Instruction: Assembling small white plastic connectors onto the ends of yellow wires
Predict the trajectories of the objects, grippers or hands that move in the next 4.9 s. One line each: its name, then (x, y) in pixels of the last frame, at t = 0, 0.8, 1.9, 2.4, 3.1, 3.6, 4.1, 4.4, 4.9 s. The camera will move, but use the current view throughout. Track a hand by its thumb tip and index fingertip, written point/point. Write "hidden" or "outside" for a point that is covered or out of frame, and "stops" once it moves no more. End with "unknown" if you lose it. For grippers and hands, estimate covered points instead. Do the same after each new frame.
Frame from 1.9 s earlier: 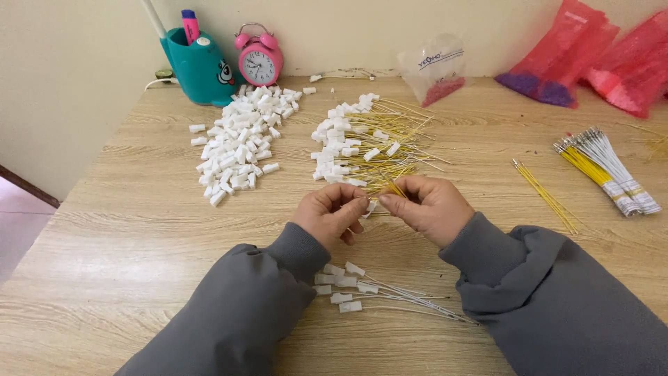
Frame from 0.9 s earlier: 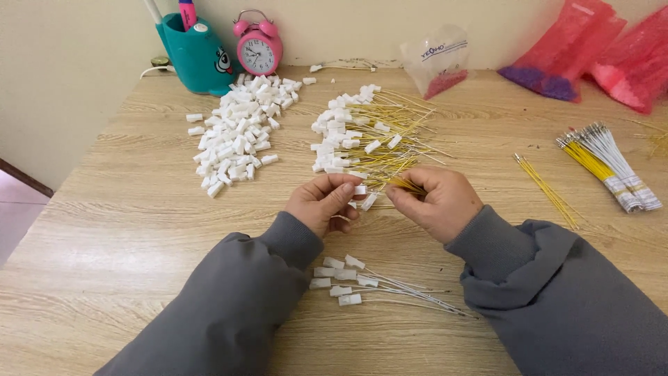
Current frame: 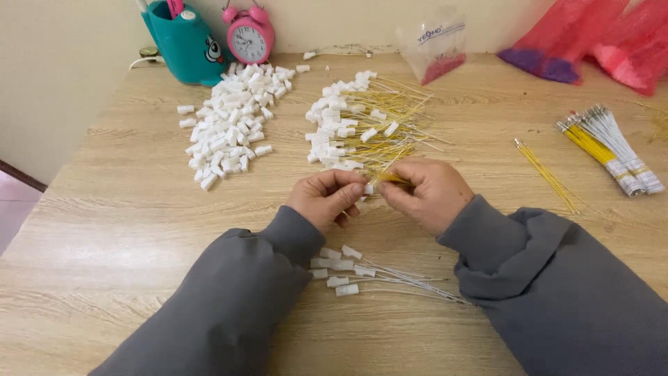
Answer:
small bunch of yellow wires: (395, 179) (409, 143) (401, 176) (405, 172) (397, 177) (391, 177) (427, 128) (412, 134) (383, 174)
white connector with white wire: (330, 253) hidden (356, 188) (350, 184) (355, 185) (362, 186) (348, 170) hidden hidden
white connector with white wire: (352, 253) (352, 241) (337, 236) (337, 236) (337, 236) (337, 236) (337, 236) (337, 236) (353, 197)
left hand: (360, 188)/(361, 183) (355, 246)/(355, 236) (352, 184)/(357, 178) (343, 175)/(355, 175) (347, 176)/(357, 176) (355, 178)/(362, 178) (341, 162)/(344, 158) (361, 209)/(360, 181) (359, 207)/(360, 194)
right hand: (384, 188)/(385, 188) (406, 145)/(401, 154) (380, 184)/(381, 181) (387, 182)/(386, 175) (382, 183)/(381, 178) (381, 184)/(378, 181) (431, 125)/(421, 122) (414, 141)/(412, 145) (385, 177)/(381, 185)

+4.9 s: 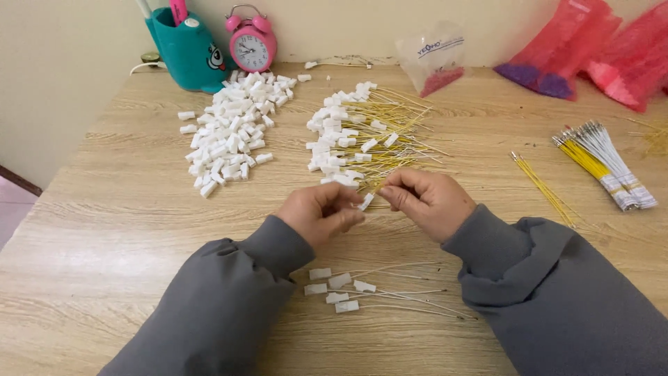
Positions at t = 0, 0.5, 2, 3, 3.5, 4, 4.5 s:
small bunch of yellow wires: (384, 185) (391, 191) (397, 189) (391, 193) (388, 165) (402, 159) (389, 173)
white connector with white wire: (355, 207) (363, 201) (353, 193) (362, 201) (361, 172) hidden hidden
left hand: (359, 217)/(361, 204) (357, 197)/(359, 197) (346, 192)/(356, 183) (357, 200)/(363, 192) (357, 203)/(350, 168) (350, 283)/(344, 261) (366, 257)/(366, 242)
right hand: (386, 187)/(382, 195) (374, 195)/(374, 197) (386, 197)/(385, 196) (382, 201)/(378, 199) (388, 167)/(384, 162) (403, 161)/(404, 166) (391, 178)/(391, 178)

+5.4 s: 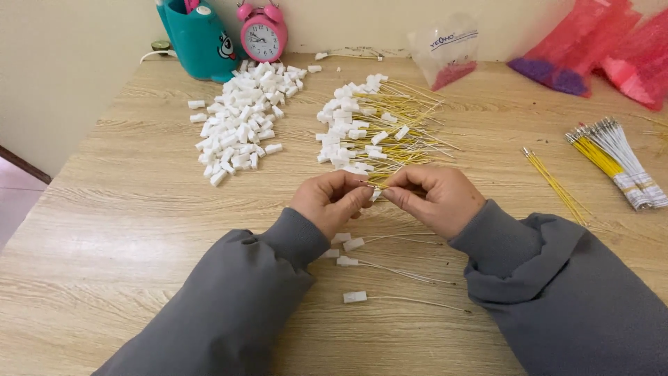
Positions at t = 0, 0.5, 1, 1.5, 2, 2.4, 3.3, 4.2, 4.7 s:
small bunch of yellow wires: (384, 185) (406, 179) (407, 177) (398, 183) (391, 183) (409, 148) (377, 186) (403, 181) (404, 182)
white connector with white wire: (354, 243) (354, 243) (354, 243) (354, 243) (354, 243) (355, 242) hidden (362, 191) (360, 188)
left hand: (371, 190)/(372, 186) (361, 183)/(368, 178) (353, 174)/(363, 179) (360, 179)/(366, 182) (367, 182)/(371, 181) (364, 252)/(357, 228) (368, 201)/(364, 188) (358, 183)/(365, 182) (354, 180)/(363, 176)
right hand: (385, 190)/(381, 189) (389, 183)/(386, 181) (393, 185)/(392, 180) (389, 189)/(388, 187) (385, 188)/(380, 185) (412, 153)/(404, 139) (386, 187)/(382, 189) (390, 188)/(388, 183) (391, 185)/(392, 187)

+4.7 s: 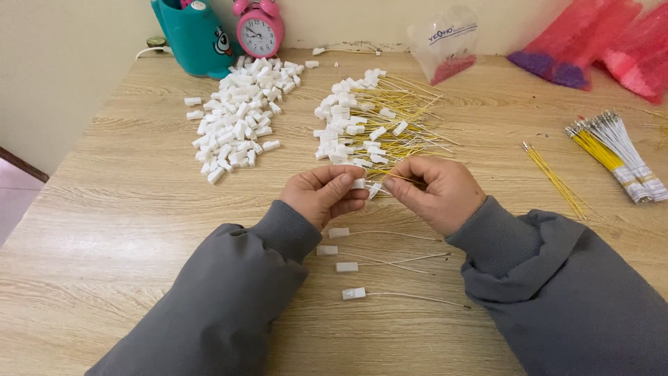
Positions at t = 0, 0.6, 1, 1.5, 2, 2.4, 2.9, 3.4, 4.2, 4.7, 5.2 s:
small bunch of yellow wires: (402, 178) (397, 179) (386, 184) (405, 142) (385, 179) (380, 184) (383, 184) (381, 188) (378, 167) hidden hidden
small bunch of yellow wires: (554, 180) (554, 180) (554, 180) (554, 180) (554, 180) (554, 180) (554, 180) (554, 180) (554, 180) (540, 165) (545, 138)
white connector with white wire: (338, 233) (338, 233) (338, 233) (341, 231) (348, 195) (356, 185) (359, 187) (363, 191) (365, 173) hidden hidden
left hand: (352, 177)/(361, 172) (354, 178)/(362, 175) (362, 183)/(368, 180) (345, 235)/(344, 207) (352, 203)/(352, 188) (353, 188)/(358, 176) (355, 189)/(359, 176) (358, 190)/(362, 179) (354, 178)/(354, 166) (339, 186)/(341, 156) (325, 248)/(325, 238)
right hand: (389, 181)/(390, 183) (387, 183)/(387, 182) (380, 185)/(382, 188) (415, 143)/(408, 139) (387, 180)/(384, 178) (387, 189)/(383, 191) (387, 187)/(386, 192) (385, 187)/(384, 190) (382, 169)/(383, 164) (527, 167)/(538, 171) (547, 142)/(549, 148)

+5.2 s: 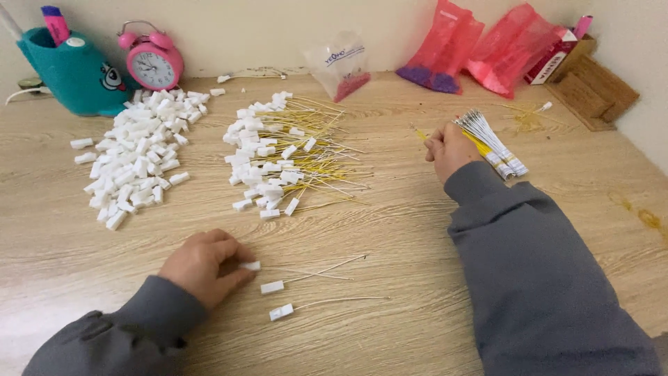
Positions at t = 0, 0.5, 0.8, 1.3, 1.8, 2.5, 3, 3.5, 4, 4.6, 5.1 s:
small bunch of yellow wires: (426, 138) (302, 188) (300, 199) (308, 197) (316, 191) (312, 194) (304, 200) (301, 200) (304, 199) (301, 204) (322, 164)
white connector with white wire: (249, 266) (273, 208) (282, 207) (281, 205) (278, 207) (273, 208) (277, 209) (278, 208) (274, 208) (279, 208) hidden
left hand: (251, 273)/(251, 262) (275, 207)/(281, 196) (286, 210)/(287, 205) (283, 209)/(285, 207) (278, 207)/(282, 197) (281, 211)/(286, 198) (280, 211)/(287, 200) (280, 209)/(286, 199) (276, 206)/(284, 197) (279, 206)/(286, 198) (279, 273)/(283, 234)
right hand: (431, 140)/(433, 145) (314, 193)/(310, 193) (304, 205)/(305, 208) (300, 206)/(301, 203) (307, 204)/(306, 198) (307, 204)/(306, 198) (304, 206)/(299, 204) (300, 204)/(300, 203) (305, 204)/(302, 202) (296, 211)/(295, 204) (326, 156)/(327, 159)

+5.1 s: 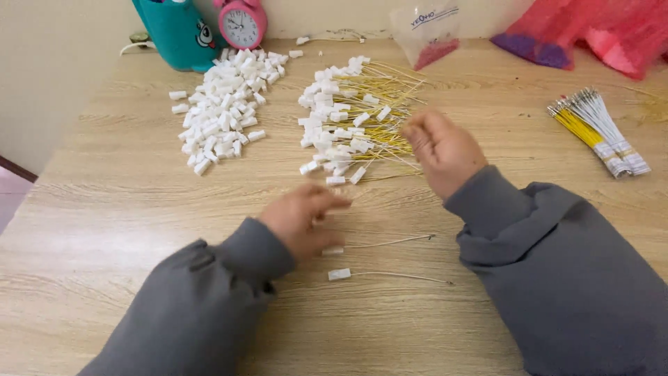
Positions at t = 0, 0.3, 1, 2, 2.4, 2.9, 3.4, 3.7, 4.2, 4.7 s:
small bunch of yellow wires: (405, 134) (392, 148) (390, 168) (383, 172) (380, 176) (380, 146) (380, 144) (366, 163) (392, 162) (396, 164)
white connector with white wire: (333, 250) (334, 231) (348, 175) (348, 176) (353, 180) hidden hidden hidden hidden hidden
white connector with white wire: (339, 275) (339, 275) (339, 275) (339, 275) (339, 275) (339, 275) (343, 236) (340, 153) (356, 176) (346, 171)
left hand: (341, 240)/(349, 203) (339, 236)/(339, 224) (342, 176)/(350, 165) (339, 165)/(352, 174) (345, 168)/(355, 178) (344, 173)/(336, 159) (347, 244)/(345, 229) (349, 164)/(352, 143) (351, 168)/(356, 169) (340, 166)/(348, 162)
right hand: (407, 127)/(406, 132) (391, 155)/(394, 164) (378, 174)/(376, 175) (379, 174)/(376, 173) (376, 175)/(373, 175) (379, 150)/(375, 148) (385, 153)/(378, 144) (374, 168)/(359, 176) (369, 169)/(367, 161) (380, 169)/(377, 168)

